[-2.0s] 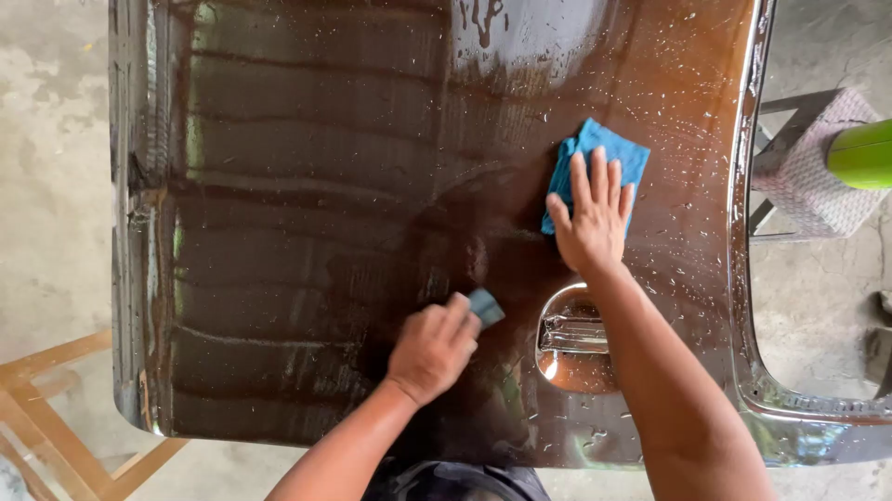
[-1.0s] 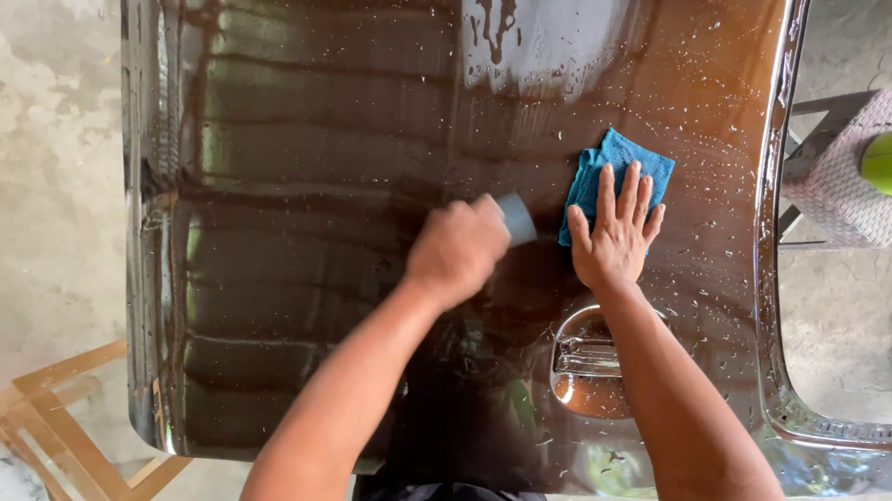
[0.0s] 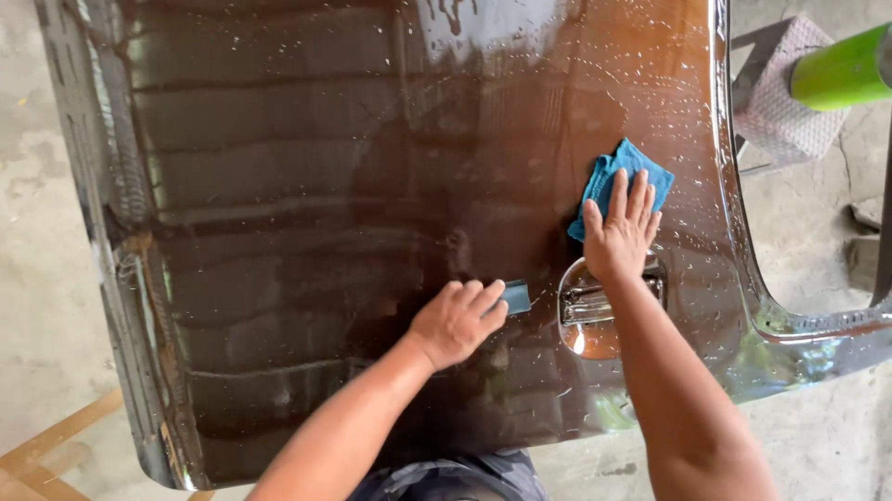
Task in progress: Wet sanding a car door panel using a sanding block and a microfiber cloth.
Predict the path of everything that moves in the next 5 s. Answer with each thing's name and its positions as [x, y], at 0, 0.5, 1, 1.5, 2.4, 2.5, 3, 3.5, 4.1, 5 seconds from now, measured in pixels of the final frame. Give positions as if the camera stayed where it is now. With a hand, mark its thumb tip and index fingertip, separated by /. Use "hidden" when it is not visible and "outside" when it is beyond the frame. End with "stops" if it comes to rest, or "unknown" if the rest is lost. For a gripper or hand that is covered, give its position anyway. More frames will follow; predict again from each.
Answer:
blue microfiber cloth: [622, 192] [590, 173] [569, 170] [569, 156] [552, 129] [514, 124] [567, 197] [506, 338] [419, 339] [347, 268]
small blue-gray sanding block: [507, 299] [479, 218] [397, 150] [347, 102] [339, 214] [352, 231] [428, 267] [469, 277] [474, 281] [573, 253]
left hand: [484, 313]/[498, 299] [463, 239]/[460, 240] [399, 172]/[397, 167] [359, 120]/[349, 112] [348, 232]/[341, 223] [365, 253]/[356, 237] [432, 290]/[426, 266] [468, 362]/[446, 324] [435, 358]/[408, 316] [391, 296]/[366, 248]
right hand: [585, 204]/[621, 171] [555, 201]/[577, 153] [537, 199]/[557, 154] [535, 186]/[556, 141] [517, 163]/[539, 110] [476, 162]/[492, 103] [528, 229]/[535, 196] [520, 332]/[512, 316] [456, 293]/[481, 271] [564, 278]/[573, 259]

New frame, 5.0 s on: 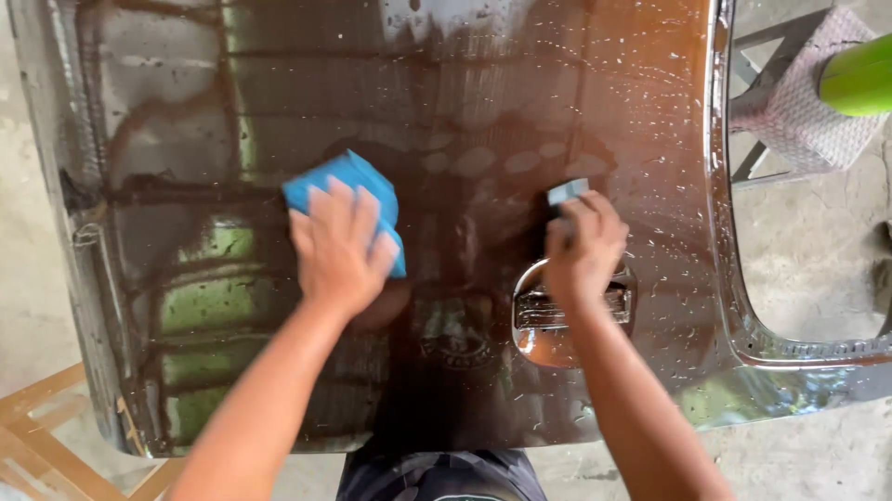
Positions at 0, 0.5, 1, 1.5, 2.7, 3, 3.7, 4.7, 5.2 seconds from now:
blue microfiber cloth: [346, 212] [364, 214] [388, 354] [298, 239] [337, 278] [470, 249] [271, 369] [395, 368] [420, 365]
small blue-gray sanding block: [567, 199] [586, 186] [389, 274] [378, 336] [518, 313] [534, 402] [389, 461] [520, 441] [556, 451]
left hand: [388, 241]/[364, 193] [389, 249]/[386, 202] [400, 386]/[401, 343] [340, 270]/[312, 226] [378, 307]/[349, 264] [501, 289]/[502, 237] [305, 385]/[276, 349] [407, 416]/[421, 363] [427, 420]/[449, 366]
right hand: [558, 224]/[566, 203] [574, 200]/[581, 180] [411, 297]/[391, 280] [404, 344]/[395, 331] [517, 346]/[514, 325] [536, 424]/[537, 403] [402, 489]/[391, 470] [503, 462]/[521, 449] [541, 475]/[555, 462]

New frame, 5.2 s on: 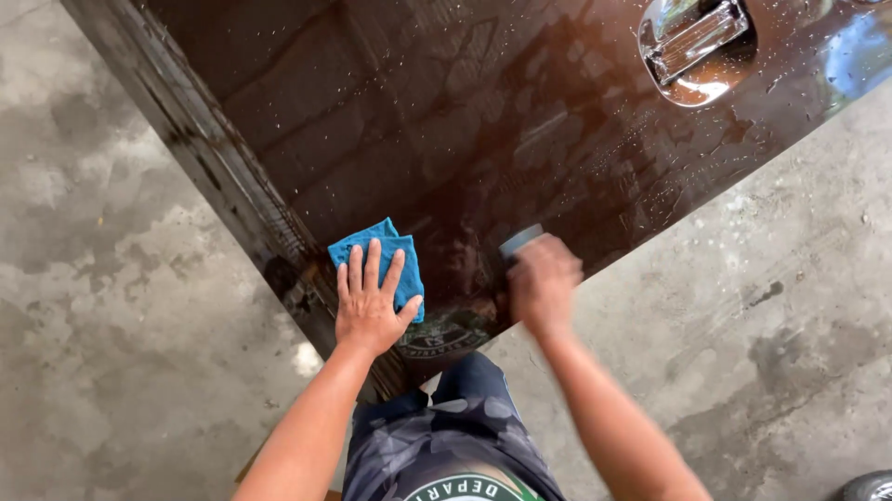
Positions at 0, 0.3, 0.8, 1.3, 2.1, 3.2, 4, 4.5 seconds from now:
blue microfiber cloth: [378, 267] [382, 238] [336, 139] [343, 144] [330, 153] [390, 115] [348, 55] [514, 135]
small blue-gray sanding block: [524, 246] [577, 197] [568, 208] [556, 241] [513, 281] [520, 232] [644, 298] [639, 368]
left hand: [418, 301]/[399, 252] [423, 271]/[404, 220] [372, 185]/[359, 130] [369, 198]/[371, 141] [361, 200]/[350, 141] [408, 167]/[405, 105] [394, 91]/[362, 26] [516, 186]/[542, 134]
right hand: [527, 271]/[523, 252] [559, 211]/[567, 194] [539, 226]/[550, 212] [537, 251]/[552, 238] [502, 294]/[517, 281] [507, 252]/[511, 241] [625, 297]/[648, 296] [621, 364]/[639, 365]

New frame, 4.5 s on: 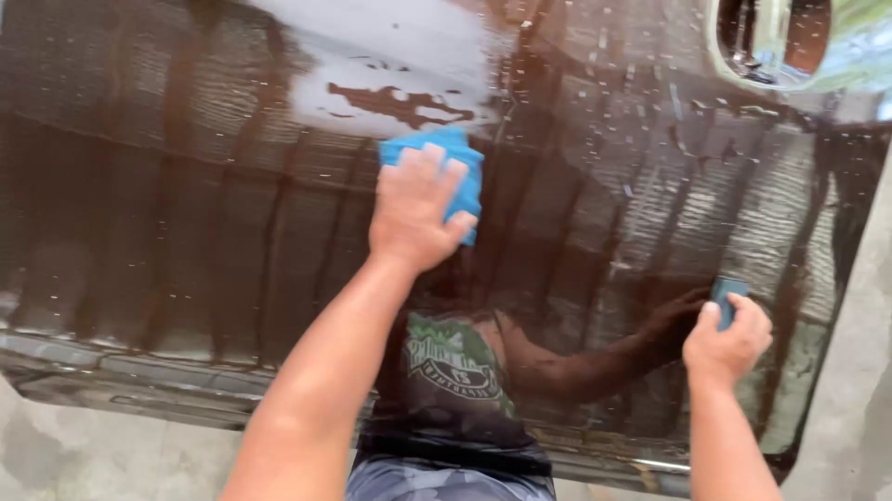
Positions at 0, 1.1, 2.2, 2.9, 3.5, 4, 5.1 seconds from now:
blue microfiber cloth: [433, 181] [305, 261] [234, 290] [333, 219] [339, 205] [344, 193] [345, 189]
small blue-gray sanding block: [729, 301] [431, 305] [513, 311] [550, 283] [511, 243] [575, 224] [486, 156]
left hand: [467, 217]/[455, 164] [349, 288]/[318, 242] [278, 314]/[241, 272] [377, 257]/[356, 201] [383, 248]/[366, 189] [382, 235]/[368, 174] [387, 234]/[374, 172]
right hand: [705, 306]/[726, 297] [439, 327]/[440, 312] [501, 325]/[512, 310] [530, 291]/[546, 279] [498, 255]/[505, 243] [556, 233]/[567, 223] [477, 174]/[480, 162]

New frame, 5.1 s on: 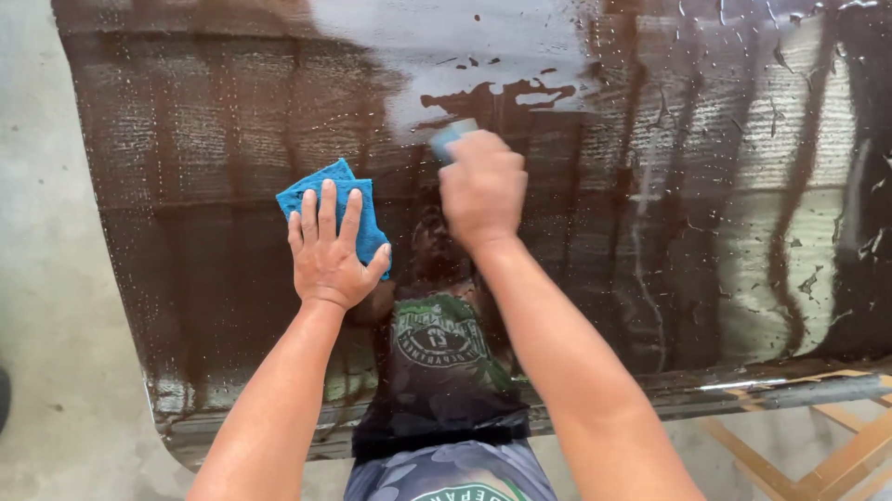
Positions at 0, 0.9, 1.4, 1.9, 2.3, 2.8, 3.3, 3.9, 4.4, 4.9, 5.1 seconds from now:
blue microfiber cloth: [333, 216] [336, 211] [340, 212] [337, 212] [341, 240] [339, 276] [346, 251] [341, 273] [348, 273] [363, 336] [383, 279]
small blue-gray sanding block: [456, 143] [650, 203] [610, 218] [586, 245] [419, 349] [460, 300] [573, 289] [609, 308] [596, 311] [494, 289] [584, 286]
left hand: [386, 248]/[356, 192] [389, 246]/[357, 190] [391, 246]/[358, 189] [390, 244]/[355, 187] [392, 269]/[358, 217] [390, 305]/[359, 256] [394, 280]/[363, 230] [388, 301]/[362, 253] [391, 299]/[366, 250] [404, 369]/[391, 320] [442, 307]/[406, 258]
right hand: [452, 164]/[451, 151] [634, 213]/[654, 201] [591, 232]/[602, 216] [577, 263]/[580, 253] [443, 352]/[438, 348] [462, 321]/[459, 309] [560, 306]/[568, 290] [597, 320]/[610, 305] [582, 324]/[592, 307] [493, 309]/[493, 294] [574, 300]/[587, 280]

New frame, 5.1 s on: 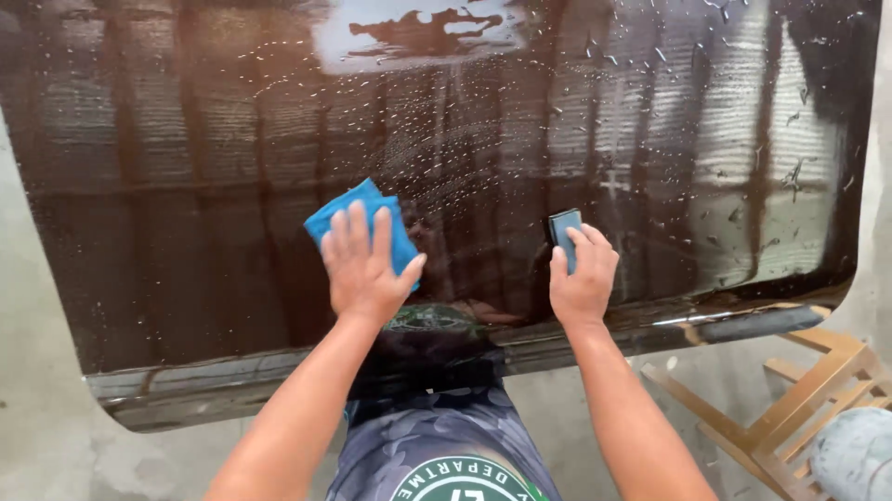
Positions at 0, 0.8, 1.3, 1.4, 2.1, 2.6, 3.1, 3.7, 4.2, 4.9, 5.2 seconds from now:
blue microfiber cloth: [362, 234] [212, 197] [539, 183] [503, 172] [217, 179] [228, 184] [232, 183] stops
small blue-gray sanding block: [566, 235] [557, 203] [601, 235] [609, 226] [350, 185] [294, 168] [289, 161] [341, 179] [395, 167] [401, 148] [484, 109]
left hand: [424, 262]/[386, 211] [270, 196]/[218, 169] [550, 222]/[563, 174] [519, 218]/[530, 166] [274, 192]/[220, 153] [286, 194]/[230, 156] [287, 194]/[235, 158] stops
right hand: [556, 250]/[569, 229] [544, 223]/[560, 200] [583, 246]/[602, 229] [593, 237]/[612, 220] [370, 208]/[364, 197] [312, 194]/[301, 173] [310, 184]/[297, 159] [365, 197]/[356, 191] [405, 193]/[400, 182] [404, 173]/[399, 167] [475, 129]/[478, 113]

